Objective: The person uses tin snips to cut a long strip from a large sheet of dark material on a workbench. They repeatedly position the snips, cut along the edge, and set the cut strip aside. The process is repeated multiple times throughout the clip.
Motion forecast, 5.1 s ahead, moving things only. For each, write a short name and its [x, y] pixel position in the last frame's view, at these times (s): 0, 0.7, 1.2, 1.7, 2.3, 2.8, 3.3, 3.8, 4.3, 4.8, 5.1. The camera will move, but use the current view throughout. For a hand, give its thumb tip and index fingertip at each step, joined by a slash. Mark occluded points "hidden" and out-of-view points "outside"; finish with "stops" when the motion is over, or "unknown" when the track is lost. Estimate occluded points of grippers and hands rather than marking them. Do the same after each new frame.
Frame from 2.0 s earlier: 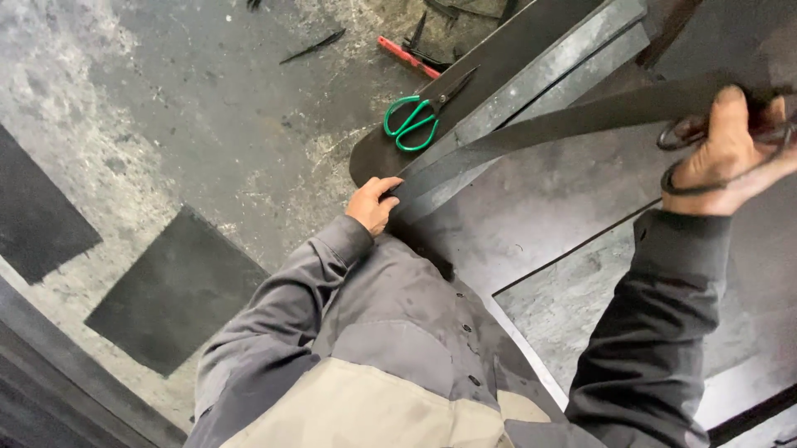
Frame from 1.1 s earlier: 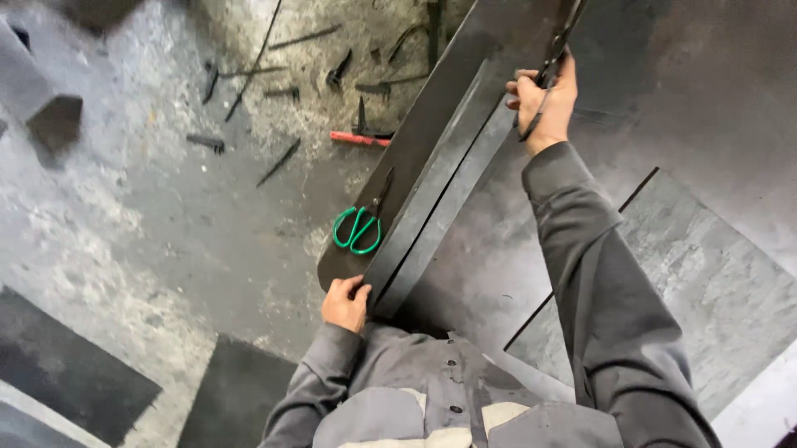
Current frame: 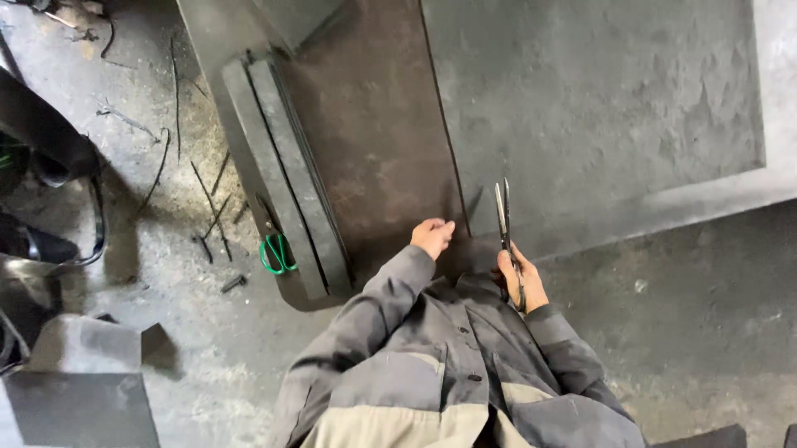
large metal shears: [507, 239] [506, 254] [498, 243] [495, 240] [490, 236] [494, 233] [488, 212] [484, 208] [480, 178] [476, 183] [480, 163]
large dark rubber sheet: [598, 102] [589, 128] [581, 129] [577, 122] [575, 121] [577, 109] [581, 106] [583, 91] [587, 83] [587, 68] [584, 55]
long dark rubber strip: hidden hidden hidden hidden hidden hidden [470, 216] [467, 198] [469, 200] [464, 191] [466, 182]
left hand: [451, 224]/[448, 224] [470, 202]/[466, 205] [471, 201]/[468, 204] [468, 202]/[457, 206] [468, 209]/[458, 213] [465, 191]/[466, 197] [466, 199]/[468, 203] [464, 174]/[465, 180] [462, 178]/[464, 183] [462, 168]/[463, 175] [457, 151]/[461, 157]
right hand: [501, 254]/[503, 241] [507, 275]/[506, 259] [494, 258]/[494, 240] [492, 252]/[491, 237] [487, 253]/[488, 237] [488, 251]/[494, 224] [485, 234]/[490, 205] [481, 234]/[488, 204] [478, 207]/[483, 179] [471, 211]/[479, 183] [474, 197]/[480, 166]

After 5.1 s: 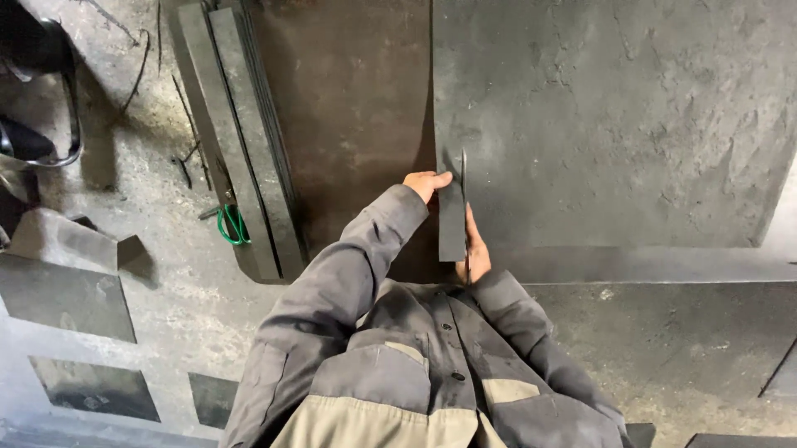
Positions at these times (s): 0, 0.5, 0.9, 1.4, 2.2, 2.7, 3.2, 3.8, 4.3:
large metal shears: [466, 202] [465, 171] [464, 173] [468, 125] [466, 129] [473, 79] [470, 81] [475, 36] [473, 45]
large dark rubber sheet: [616, 115] [620, 101] [628, 86] [625, 72] [635, 58] [638, 49] [642, 38] [655, 46] [653, 36]
long dark rubber strip: [451, 209] [452, 195] [449, 185] [458, 161] [454, 138] [460, 110] [457, 104] [467, 95] [457, 87]
left hand: [449, 174]/[453, 178] [450, 172]/[454, 177] [451, 148]/[454, 155] [450, 125]/[454, 133] [449, 77]/[454, 87] [454, 75]/[458, 85] [454, 68]/[459, 76] [455, 32]/[457, 41] [454, 20]/[456, 31]
right hand: [450, 240]/[466, 203] [448, 207]/[465, 173] [450, 201]/[468, 169] [450, 172]/[469, 132] [449, 162]/[471, 125] [452, 124]/[473, 83] [458, 119]/[475, 83] [457, 89]/[474, 46] [458, 89]/[475, 51]

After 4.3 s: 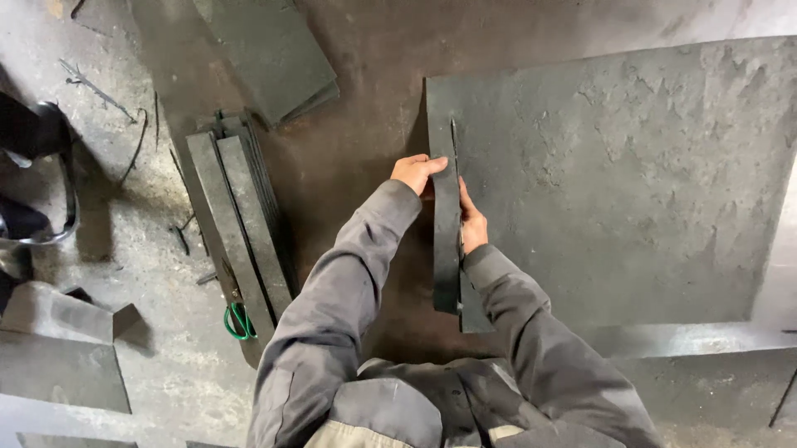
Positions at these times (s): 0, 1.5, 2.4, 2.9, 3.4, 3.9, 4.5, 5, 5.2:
large metal shears: [458, 174] [458, 132] [493, 242] [276, 119] [286, 105] [273, 85] [363, 166] [521, 263] [502, 286]
large dark rubber sheet: [610, 193] [619, 151] stops
long dark rubber strip: [446, 212] [438, 216] [425, 251] [284, 223] [277, 207] [273, 217] [317, 175] stops
left hand: [443, 158]/[444, 165] [429, 145]/[435, 149] [390, 330]/[392, 312] [337, 310]/[329, 299] [339, 305]/[329, 297] [334, 319]/[323, 312] [360, 310]/[334, 304] [429, 241]/[426, 242] [455, 239]/[449, 239]
right hand: [446, 210]/[460, 178] [461, 169]/[464, 144] [459, 218]/[469, 228] [284, 156]/[278, 110] [277, 126]/[265, 81] [275, 117]/[272, 73] [351, 187]/[362, 158] [504, 273]/[504, 263] [495, 298]/[499, 284]

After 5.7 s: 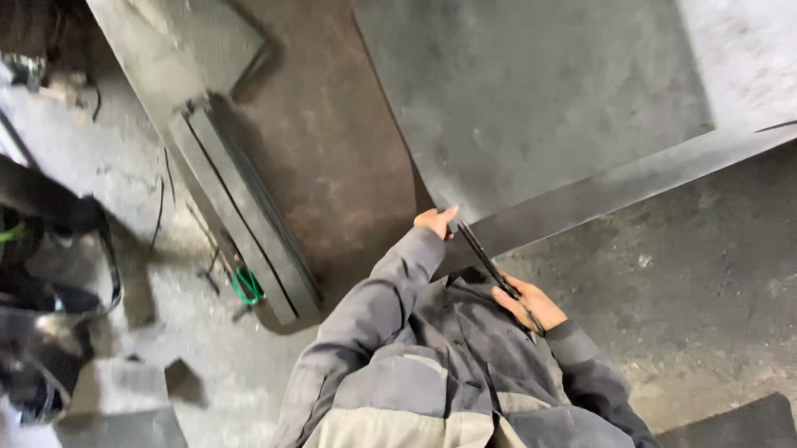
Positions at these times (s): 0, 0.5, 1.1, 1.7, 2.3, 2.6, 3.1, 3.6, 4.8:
large metal shears: [498, 276] [502, 283] [475, 249] [474, 245] [471, 248] [471, 239] [461, 218] [463, 227] [442, 187]
large dark rubber sheet: [542, 81] [549, 120] [535, 122] [533, 111] [531, 106] [533, 100] [535, 91] [541, 85] [518, 65]
left hand: [453, 208]/[449, 219] [441, 212]/[437, 215] [445, 209]/[446, 211] [445, 207]/[448, 209] [448, 210]/[450, 211] [445, 204]/[445, 208] [446, 209]/[450, 215] [438, 182]/[440, 191] [431, 183]/[436, 190]
right hand: [494, 293]/[494, 277] [500, 300]/[502, 280] [468, 266]/[473, 246] [469, 261]/[471, 244] [464, 265]/[467, 251] [467, 256]/[471, 231] [459, 238]/[466, 210] [464, 248]/[468, 217] [441, 216]/[447, 188]

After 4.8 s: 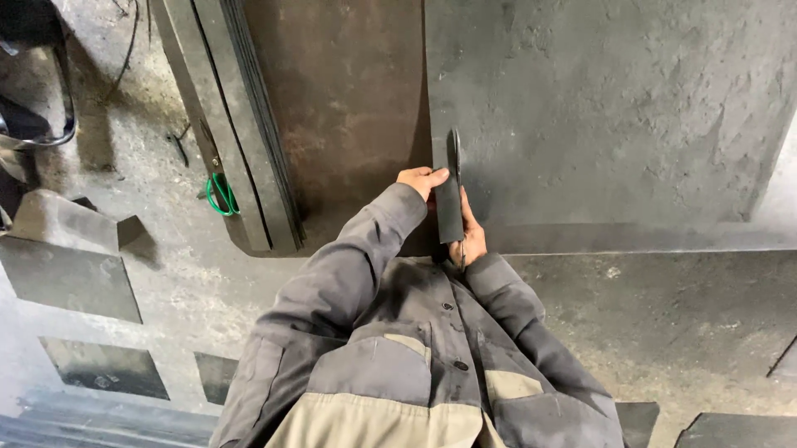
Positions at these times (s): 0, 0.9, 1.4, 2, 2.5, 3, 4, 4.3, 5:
large metal shears: [458, 187] [460, 148] [459, 147] [460, 99] [456, 106] [459, 56] [465, 28] [465, 9] [464, 44]
large dark rubber sheet: [610, 102] [608, 66] [613, 54] [616, 34] [620, 13] [631, 18] [649, 22] [653, 7] [649, 22]
long dark rubber strip: [448, 202] [454, 175] [447, 175] [452, 147] [443, 135] [454, 102] [455, 85] [456, 73] [447, 75]
left hand: [446, 170]/[447, 177] [445, 141]/[446, 151] [444, 136]/[446, 145] [446, 100]/[449, 108] [441, 88]/[444, 99] [440, 52]/[444, 63] [445, 2]/[448, 13] outside/[450, 6] outside
right hand: [447, 219]/[462, 187] [447, 193]/[458, 154] [441, 186]/[459, 151] [444, 148]/[460, 109] [444, 143]/[461, 108] [441, 115]/[460, 66] [447, 82]/[468, 37] [445, 67]/[465, 20] [453, 71]/[471, 25]

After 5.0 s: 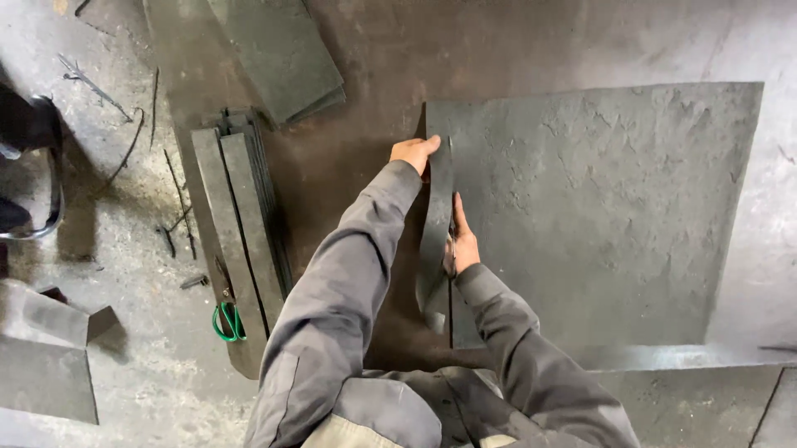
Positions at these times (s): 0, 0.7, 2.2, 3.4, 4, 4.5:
large metal shears: [452, 205] [457, 168] [493, 228] [289, 132] [249, 102] [250, 94]
large dark rubber sheet: [592, 218] [601, 210] [592, 177] stops
long dark rubber strip: [436, 224] [430, 207] [452, 272] [309, 184] [285, 188] [276, 216]
left hand: [437, 137]/[438, 151] [438, 136]/[441, 146] [422, 299]/[428, 291] [290, 310]/[286, 301] [280, 314]/[272, 306] [282, 326]/[275, 321]
right hand: [442, 225]/[458, 192] [445, 184]/[455, 150] [454, 273]/[477, 224] [269, 143]/[276, 102] [239, 113]/[230, 76] [247, 120]/[246, 80]

